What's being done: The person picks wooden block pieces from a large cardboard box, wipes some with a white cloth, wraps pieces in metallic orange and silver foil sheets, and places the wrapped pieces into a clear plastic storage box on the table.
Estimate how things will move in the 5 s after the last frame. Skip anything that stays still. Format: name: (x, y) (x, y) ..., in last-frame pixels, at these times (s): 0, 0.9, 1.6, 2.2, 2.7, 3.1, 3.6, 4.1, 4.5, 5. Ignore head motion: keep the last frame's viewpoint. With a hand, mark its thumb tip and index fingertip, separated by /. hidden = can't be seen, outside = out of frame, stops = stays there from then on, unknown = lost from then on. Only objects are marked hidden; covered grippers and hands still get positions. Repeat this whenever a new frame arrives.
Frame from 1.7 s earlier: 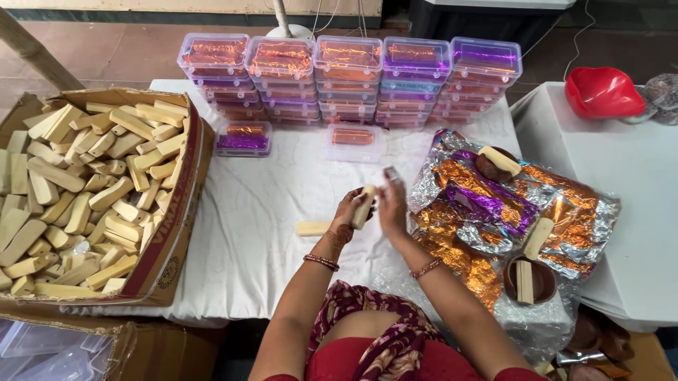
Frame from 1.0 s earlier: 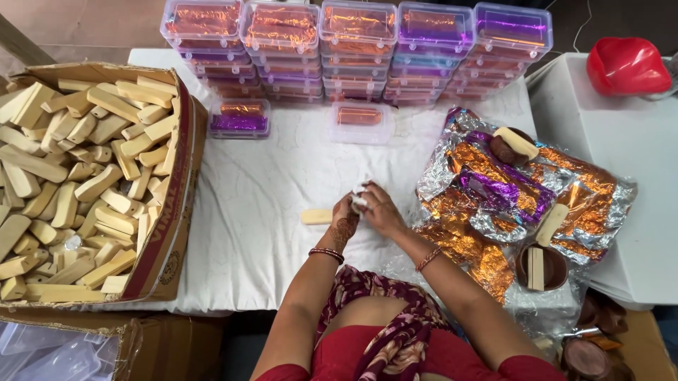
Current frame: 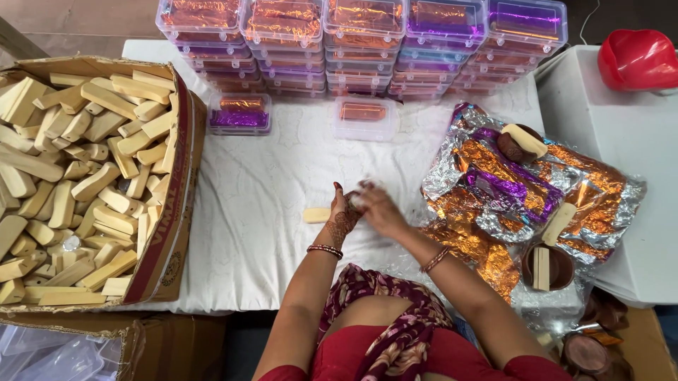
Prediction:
pale wooden block: (364, 195) (368, 193) (369, 192) (371, 197) (374, 186) (372, 193) (366, 198) (367, 201) stops
small white wiping cloth: (359, 197) (356, 194) (354, 197) (383, 189) (397, 179) (394, 182) (379, 182) (372, 195) (372, 204) (385, 192)
left hand: (333, 182)/(362, 188) (333, 182)/(353, 189) (333, 182)/(356, 190) (366, 187)/(370, 183) (367, 183)/(374, 180) (374, 187)/(373, 184) (364, 183)/(371, 180) (362, 182)/(372, 179) (363, 183)/(373, 184) (369, 186)/(376, 189)
right hand: (368, 204)/(360, 189) (362, 210)/(356, 207) (365, 211)/(356, 206) (386, 188)/(380, 185) (402, 177)/(405, 162) (396, 174)/(401, 160) (380, 191)/(383, 172) (370, 204)/(370, 183) (366, 208)/(370, 186) (378, 192)/(381, 175)

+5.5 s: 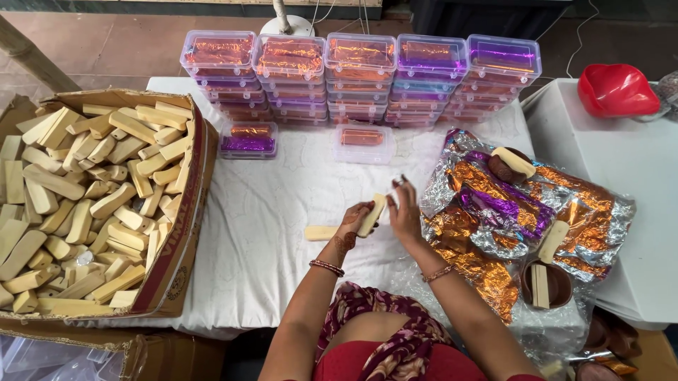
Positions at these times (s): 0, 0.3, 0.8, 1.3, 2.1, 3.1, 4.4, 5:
pale wooden block: (371, 216) (372, 221) (369, 212) (370, 201) (374, 203) (385, 200) hidden (371, 240)
pale wooden block: (321, 232) (321, 232) (321, 232) (321, 232) (321, 232) (336, 225) (359, 190) (368, 212)
small white wiping cloth: (392, 199) (388, 208) (385, 194) (371, 202) (372, 201) (390, 213) (359, 209) (392, 192)
left hand: (372, 207)/(376, 209) (372, 206)/(379, 203) (367, 201)/(374, 198) (359, 198)/(369, 195) (360, 198)/(371, 200) (350, 236)/(344, 212) (346, 189)/(350, 175) (368, 201)/(370, 192)
right hand: (389, 194)/(396, 179) (379, 206)/(382, 191) (388, 197)/(389, 183) (365, 218)/(358, 212) (368, 220)/(364, 198) (386, 197)/(395, 179) (353, 227)/(348, 211) (387, 196)/(388, 183)

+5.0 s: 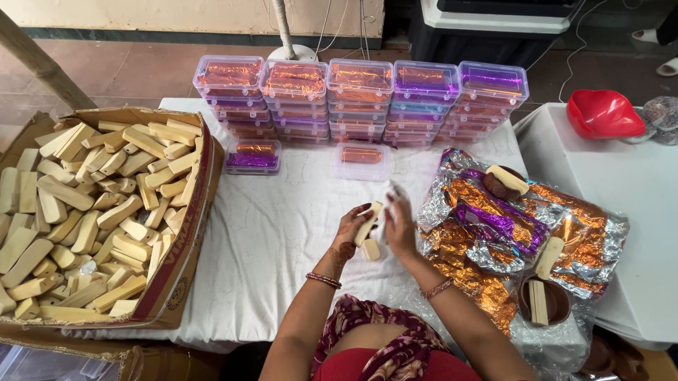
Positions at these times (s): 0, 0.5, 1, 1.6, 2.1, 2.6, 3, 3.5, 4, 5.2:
pale wooden block: (368, 223) (361, 228) (374, 212) (363, 230) (366, 222) (365, 218) (365, 217) (369, 206) hidden hidden
small white wiping cloth: (390, 203) (366, 213) (370, 216) (382, 209) (384, 211) (383, 206) (385, 204) (370, 209) (378, 213) (362, 216)
left hand: (368, 213)/(369, 205) (356, 207)/(365, 203) (354, 209)/(366, 216) (372, 215)/(375, 212) (363, 213)/(367, 206) (359, 208)/(367, 202) (358, 209)/(366, 203) (354, 208)/(369, 210) (367, 211)/(375, 207) (354, 208)/(365, 214)
right hand: (385, 207)/(386, 194) (362, 232)/(363, 215) (359, 240)/(356, 215) (380, 201)/(385, 187) (389, 200)/(391, 192) (376, 215)/(374, 205) (379, 206)/(381, 192) (358, 235)/(354, 216) (365, 220)/(366, 199) (355, 228)/(354, 204)

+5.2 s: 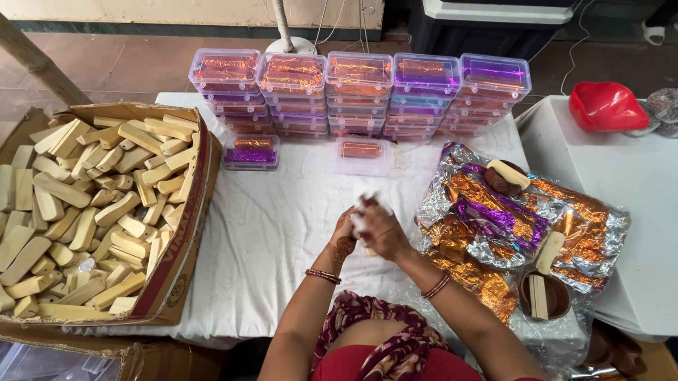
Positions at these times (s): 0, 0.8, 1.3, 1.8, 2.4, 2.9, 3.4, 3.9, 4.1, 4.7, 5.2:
pale wooden block: (369, 250) (361, 202) (361, 218) (362, 232) (359, 235) (359, 231) (359, 227) (354, 233) (358, 230) (369, 221) (359, 231)
small white wiping cloth: (364, 215) (366, 210) (365, 221) (370, 227) (373, 238) (358, 241) (379, 228) (362, 234) (373, 231) (361, 236) (371, 234)
left hand: (355, 206)/(366, 212) (347, 200)/(366, 206) (359, 211)/(369, 211) (356, 219)/(364, 218) (344, 226)/(353, 222) (341, 224)/(358, 229) (337, 220)/(365, 225) (337, 221)/(356, 227) (340, 221)/(363, 227) (339, 218)/(352, 228) (342, 226)/(360, 225)
right hand: (357, 227)/(356, 203) (360, 228)/(358, 213) (355, 225)/(355, 211) (369, 215)/(362, 214) (378, 222)/(380, 215) (356, 245)/(352, 230) (380, 227)/(368, 215) (378, 230)/(363, 219) (383, 227)/(366, 217) (378, 243)/(362, 234) (384, 241)/(364, 228)

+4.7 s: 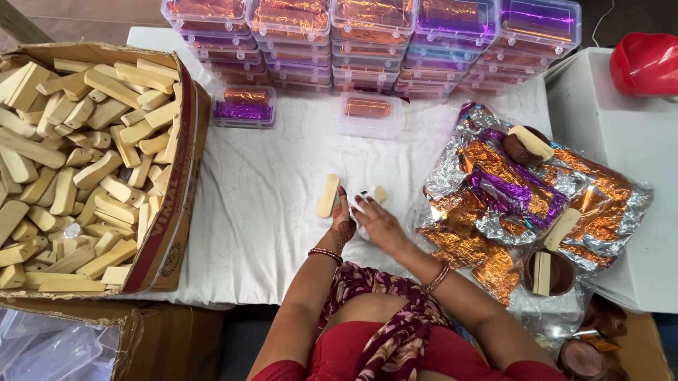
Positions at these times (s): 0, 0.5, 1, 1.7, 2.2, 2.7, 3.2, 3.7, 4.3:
pale wooden block: (372, 199) (360, 207) (362, 205) (361, 205) (362, 205) (371, 196) (358, 207) (362, 205) (371, 195)
small white wiping cloth: (361, 210) (372, 208) (380, 205) (375, 209) (379, 203) (357, 208) (370, 208) (379, 206) (358, 212)
right hand: (379, 217)/(362, 207) (385, 215)/(364, 201) (385, 201)/(377, 191) (387, 210)/(368, 196) (391, 204)/(382, 192) (368, 210)/(361, 209) (377, 211)/(363, 198) (390, 205)/(380, 195) (374, 216)/(357, 209)

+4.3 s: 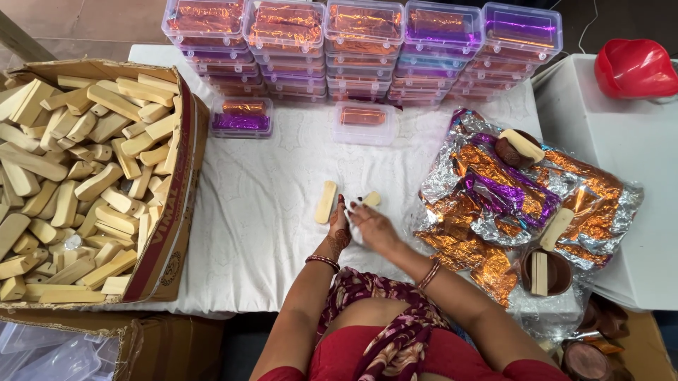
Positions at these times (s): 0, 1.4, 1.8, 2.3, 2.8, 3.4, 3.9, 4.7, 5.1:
pale wooden block: (368, 201) (357, 211) (366, 203) (361, 209) (361, 208) (365, 210) (368, 211) (369, 213) (365, 219)
small white wiping cloth: (355, 217) (369, 213) (355, 218) (362, 217) (381, 212) (362, 206) (381, 196) (382, 190) (377, 192)
left hand: (339, 200)/(355, 205) (342, 199)/(355, 198) (343, 199)/(354, 201) (341, 202)/(352, 197) (341, 201)/(352, 197) (351, 195)/(363, 193) (361, 197)/(368, 192) (363, 196)/(373, 192) (366, 199)/(377, 197)
right hand: (371, 221)/(354, 214) (387, 216)/(376, 202) (377, 222)/(360, 213) (359, 215)/(353, 215) (381, 212)/(380, 203) (364, 203)/(365, 182) (381, 182)/(390, 165) (372, 191)/(379, 172) (365, 198)/(368, 179)

